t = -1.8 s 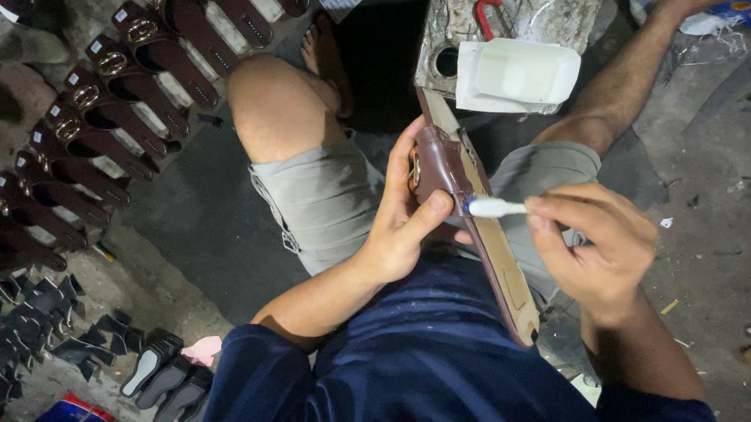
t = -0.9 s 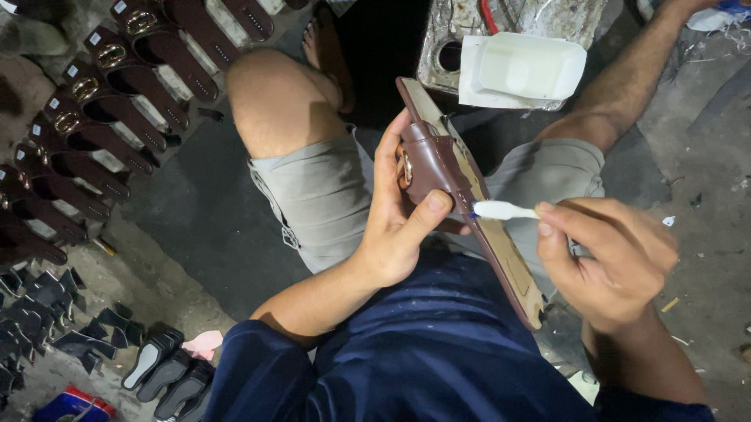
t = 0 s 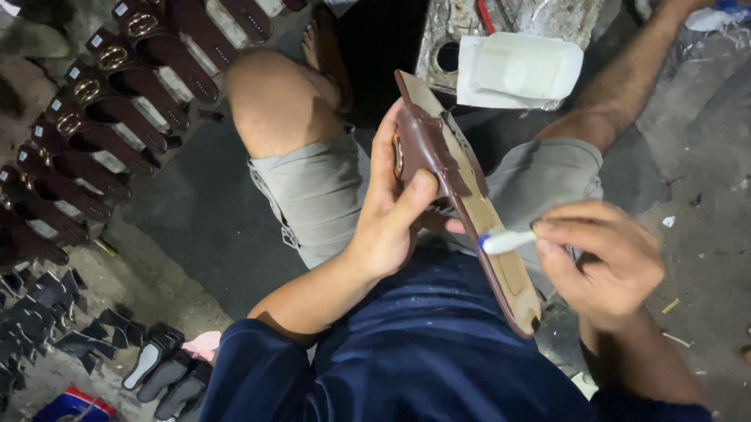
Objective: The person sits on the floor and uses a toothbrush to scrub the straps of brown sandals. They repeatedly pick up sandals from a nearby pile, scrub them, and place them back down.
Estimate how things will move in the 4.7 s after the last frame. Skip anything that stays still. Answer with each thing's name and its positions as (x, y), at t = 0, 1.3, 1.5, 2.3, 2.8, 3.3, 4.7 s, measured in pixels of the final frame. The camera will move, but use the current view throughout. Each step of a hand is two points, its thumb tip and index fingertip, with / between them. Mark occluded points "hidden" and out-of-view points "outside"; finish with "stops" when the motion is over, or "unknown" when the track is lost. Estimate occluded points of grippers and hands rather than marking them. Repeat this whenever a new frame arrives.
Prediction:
white toothbrush with blue bristles: (532, 236) (561, 73) (595, 149) (499, 221) (502, 236) (520, 190) (549, 169)
brown sandal with gold buckle: (462, 197) (428, 157) (431, 180) (456, 176) (457, 172) (481, 196) (491, 214)
left hand: (424, 177)/(399, 103) (453, 183)/(405, 123) (448, 184)/(416, 161) (456, 179)/(447, 169) (460, 178)/(444, 153) (483, 243)/(479, 177) (465, 244)/(489, 166)
right hand: (539, 232)/(551, 225) (559, 76)/(566, 71) (592, 158)/(597, 146) (504, 223)/(508, 213) (510, 236)/(518, 227) (532, 200)/(537, 189) (560, 170)/(572, 164)

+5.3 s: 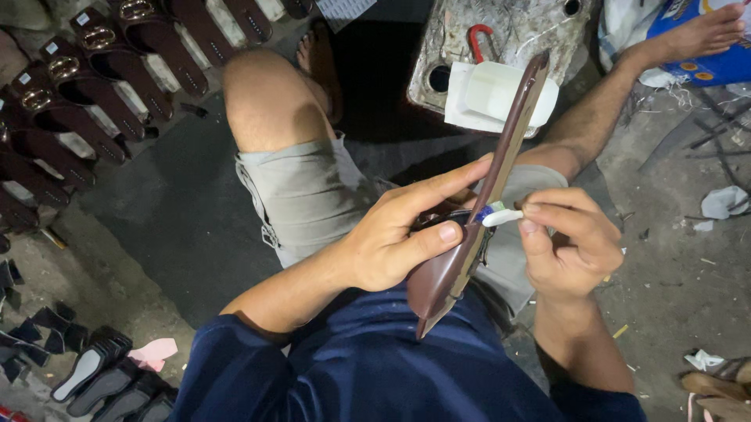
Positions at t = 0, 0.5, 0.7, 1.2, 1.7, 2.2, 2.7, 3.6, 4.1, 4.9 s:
white toothbrush with blue bristles: (520, 215) (488, 247) (480, 262) (521, 181) (571, 122) (581, 95) (546, 60) hidden hidden hidden
brown sandal with gold buckle: (479, 209) (466, 174) (460, 166) (472, 194) (461, 178) (486, 200) (500, 176) hidden hidden hidden
left hand: (455, 233)/(481, 160) (445, 196)/(451, 124) (441, 182)/(447, 114) (444, 194)/(463, 144) (422, 160)/(447, 125) (478, 208)/(492, 126) (467, 173)/(507, 81) outside outside outside
right hand: (524, 212)/(536, 207) (494, 243)/(504, 238) (484, 251)/(495, 250) (527, 195)/(535, 194) (550, 138)/(545, 137) (568, 142)/(511, 120) (539, 98)/(508, 95) (605, 172)/(588, 178) stops

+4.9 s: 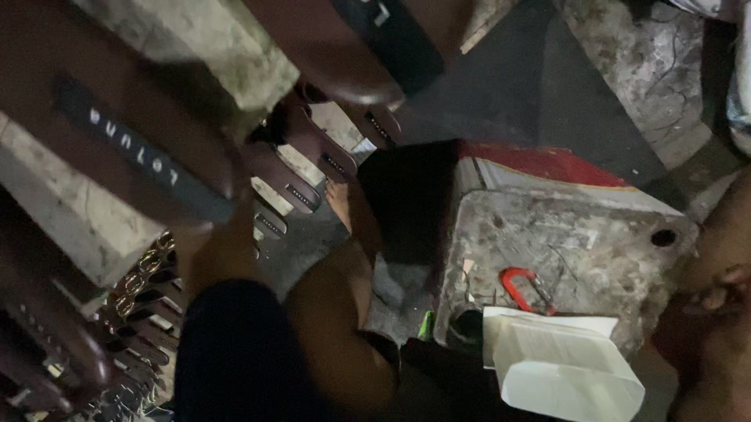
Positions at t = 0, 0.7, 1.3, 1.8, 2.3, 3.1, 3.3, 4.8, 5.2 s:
white toothbrush with blue bristles: hidden outside (587, 360) outside outside outside outside outside outside
brown sandal with gold buckle: hidden (370, 362) outside outside outside outside outside outside outside
left hand: (324, 71)/(304, 26) (382, 342)/(383, 312) outside outside outside outside outside outside outside
right hand: (747, 283)/(720, 282) outside (596, 369)/(593, 343) outside outside outside outside outside outside

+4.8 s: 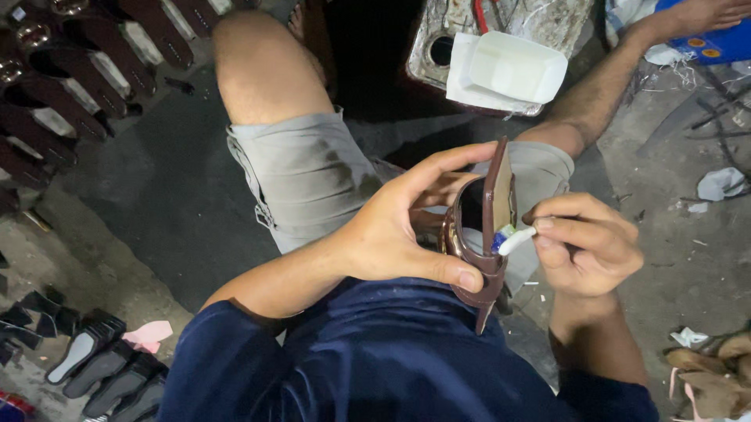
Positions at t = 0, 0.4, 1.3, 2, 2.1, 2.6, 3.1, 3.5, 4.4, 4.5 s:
white toothbrush with blue bristles: (530, 232) (620, 165) (511, 201) (520, 193) (527, 193) (535, 207) (537, 208) (525, 219) (522, 215) (519, 216)
brown sandal with gold buckle: (487, 234) (464, 211) (454, 213) (470, 226) (470, 225) (474, 224) (479, 226) (473, 224) (464, 207) (464, 205)
left hand: (471, 286)/(485, 150) (434, 159)/(460, 117) (426, 180)/(440, 126) (450, 214)/(461, 143) (455, 224)/(459, 147) (458, 253)/(466, 163) (460, 256)/(466, 162) (447, 212)/(449, 133) (441, 190)/(428, 115) (438, 188)/(425, 113)
right hand: (536, 232)/(547, 223) (589, 169)/(598, 152) (515, 202)/(520, 189) (530, 193)/(536, 183) (536, 193)/(544, 184) (548, 205)/(556, 197) (546, 204)/(558, 196) (532, 214)/(547, 208) (530, 211)/(542, 207) (529, 211)/(540, 206)

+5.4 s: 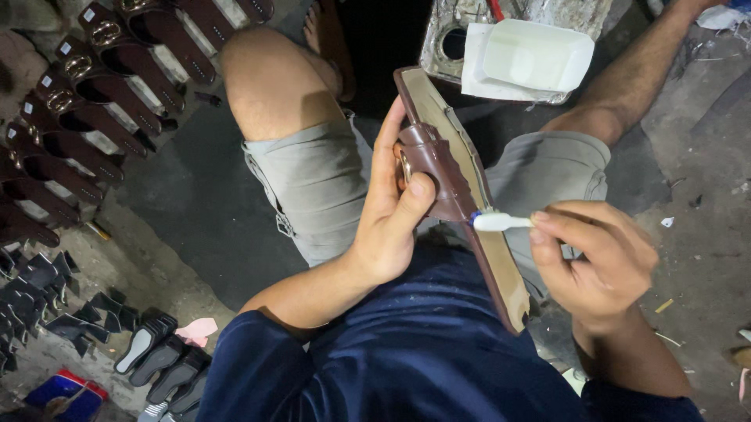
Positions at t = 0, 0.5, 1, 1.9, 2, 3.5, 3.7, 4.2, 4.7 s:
white toothbrush with blue bristles: (528, 223) (564, 296) (602, 90) (588, 139) (572, 165) (510, 236) (524, 215) (529, 199) (543, 186)
brown sandal with gold buckle: (458, 197) (462, 147) (456, 125) (455, 180) (452, 191) (462, 164) (482, 181) (492, 185) (495, 195)
left hand: (423, 181)/(399, 111) (399, 120)/(407, 86) (471, 183)/(414, 87) (455, 181)/(414, 120) (463, 183)/(418, 137) (458, 169)/(446, 140) (479, 202)/(476, 157) (488, 235)/(485, 154) (488, 253)/(488, 153)
right hand: (533, 217)/(547, 212) (530, 248)/(560, 239) (604, 103)/(624, 76) (590, 152)/(592, 143) (578, 170)/(579, 160) (516, 239)/(526, 229) (529, 219)/(539, 209) (533, 207)/(544, 200) (553, 194)/(560, 182)

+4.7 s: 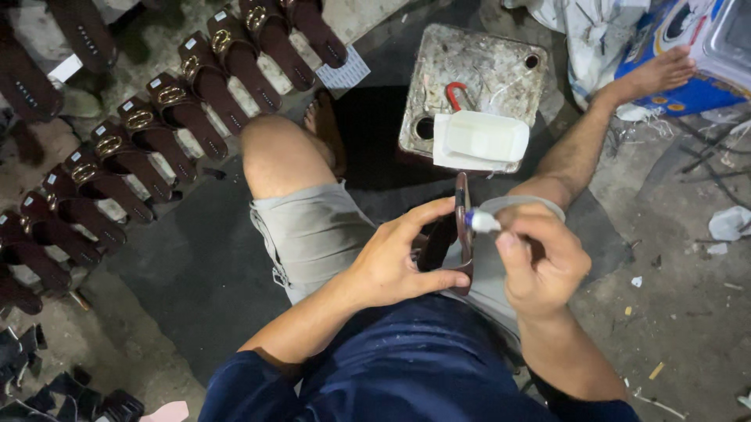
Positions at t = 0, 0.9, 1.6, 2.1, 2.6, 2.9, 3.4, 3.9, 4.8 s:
white toothbrush with blue bristles: (498, 225) (506, 218) (510, 205) (496, 223) (503, 228) (497, 238) (464, 275) (465, 280) (519, 134)
brown sandal with gold buckle: (461, 234) (469, 245) (463, 246) (455, 233) (458, 237) (458, 232) (434, 196) (434, 197) (459, 233)
left hand: (461, 285)/(452, 200) (463, 300)/(464, 203) (450, 282)/(466, 206) (435, 257)/(454, 196) (439, 257)/(460, 203) (439, 253)/(459, 198) (418, 208)/(422, 160) (417, 204)/(422, 164) (455, 237)/(448, 164)
right hand: (505, 231)/(510, 221) (517, 226)/(521, 218) (517, 210)/(524, 203) (501, 224)/(509, 220) (510, 227)/(518, 222) (500, 236)/(510, 229) (469, 269)/(473, 266) (473, 270)/(474, 266) (525, 185)/(481, 165)

